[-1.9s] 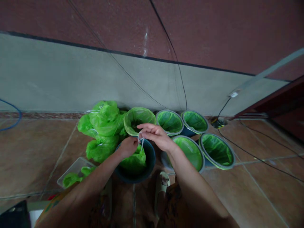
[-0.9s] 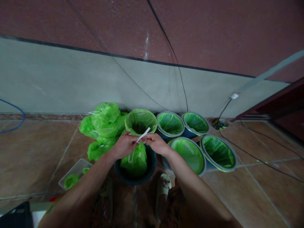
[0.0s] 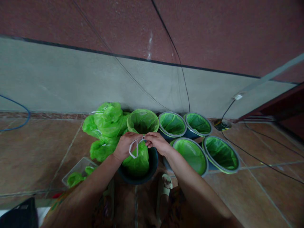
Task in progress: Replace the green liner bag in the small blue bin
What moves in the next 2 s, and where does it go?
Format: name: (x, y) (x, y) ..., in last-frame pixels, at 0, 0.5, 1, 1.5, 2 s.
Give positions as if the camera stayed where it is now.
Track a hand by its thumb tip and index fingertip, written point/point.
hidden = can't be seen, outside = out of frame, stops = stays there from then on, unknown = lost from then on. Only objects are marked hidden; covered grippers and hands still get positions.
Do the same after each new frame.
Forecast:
left hand: (140, 140)/(145, 140) (136, 143)/(137, 143) (140, 136)/(137, 142) (147, 142)/(146, 145) (141, 142)/(139, 142)
right hand: (143, 138)/(144, 139) (149, 140)/(152, 145) (145, 135)/(151, 142) (141, 136)/(141, 138) (141, 146)/(142, 148)

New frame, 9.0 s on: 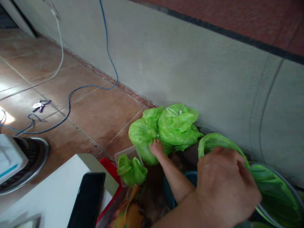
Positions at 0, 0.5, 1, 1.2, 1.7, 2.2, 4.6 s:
empty green liner bag: (132, 170) (185, 204) outside outside (230, 220) outside outside

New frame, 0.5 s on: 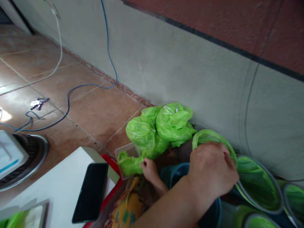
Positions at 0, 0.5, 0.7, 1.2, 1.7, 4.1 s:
empty green liner bag: (179, 181) (253, 219) (233, 220) (217, 199) (233, 220) (223, 209)

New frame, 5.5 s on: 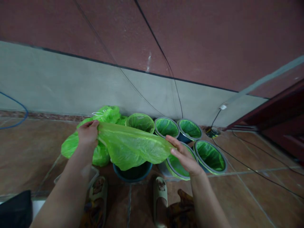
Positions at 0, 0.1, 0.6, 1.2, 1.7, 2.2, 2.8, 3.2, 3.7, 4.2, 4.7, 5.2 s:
empty green liner bag: (133, 146) (133, 145) (135, 143) (135, 144) (138, 143) (141, 145) (141, 145) (143, 143) (144, 141) (139, 142) (148, 160) (168, 152)
left hand: (99, 122)/(99, 123) (99, 122)/(99, 122) (111, 127)/(108, 118) (114, 125)/(112, 121) (105, 127)/(108, 122) unknown
right hand: (170, 148)/(167, 138) (164, 152)/(164, 141) (165, 147)/(167, 138) (161, 151)/(161, 142) (177, 138)/(175, 138) (183, 136)/(181, 137) (183, 136)/(182, 137) (185, 137)/(184, 135) (187, 135)/(186, 136) (192, 134)/(188, 142) (150, 141)/(149, 141) (203, 133)/(202, 137)

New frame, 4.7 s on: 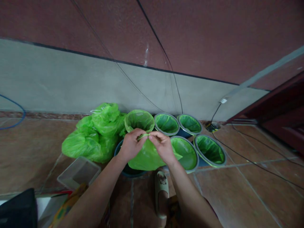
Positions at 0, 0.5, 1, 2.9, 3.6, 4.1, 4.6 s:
empty green liner bag: (148, 156) (168, 147) (171, 147) hidden (133, 152) (133, 149) (138, 140)
left hand: (147, 137)/(147, 138) (134, 146)/(136, 146) (127, 135)/(124, 139) unknown
right hand: (149, 137)/(148, 136) (203, 127)/(201, 131) (219, 134)/(216, 139) (150, 137)/(141, 143) (166, 131)/(163, 134) (172, 139)/(172, 131) (178, 135)/(177, 130)

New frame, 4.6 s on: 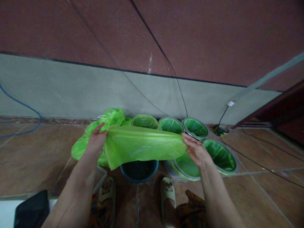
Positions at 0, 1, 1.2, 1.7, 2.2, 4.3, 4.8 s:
empty green liner bag: (143, 144) (144, 134) (145, 132) (146, 152) (148, 149) (146, 171) (143, 169)
left hand: (110, 131)/(107, 123) (107, 127)/(106, 127) (109, 126)/(105, 129) (121, 144)/(122, 138) (113, 139)/(110, 141) (144, 171)/(147, 161) (128, 152)/(131, 154)
right hand: (184, 140)/(182, 135) (187, 137)/(187, 137) (189, 135)/(190, 136) (185, 134)/(186, 137) (174, 147)/(170, 142) (149, 162)/(147, 157) unknown

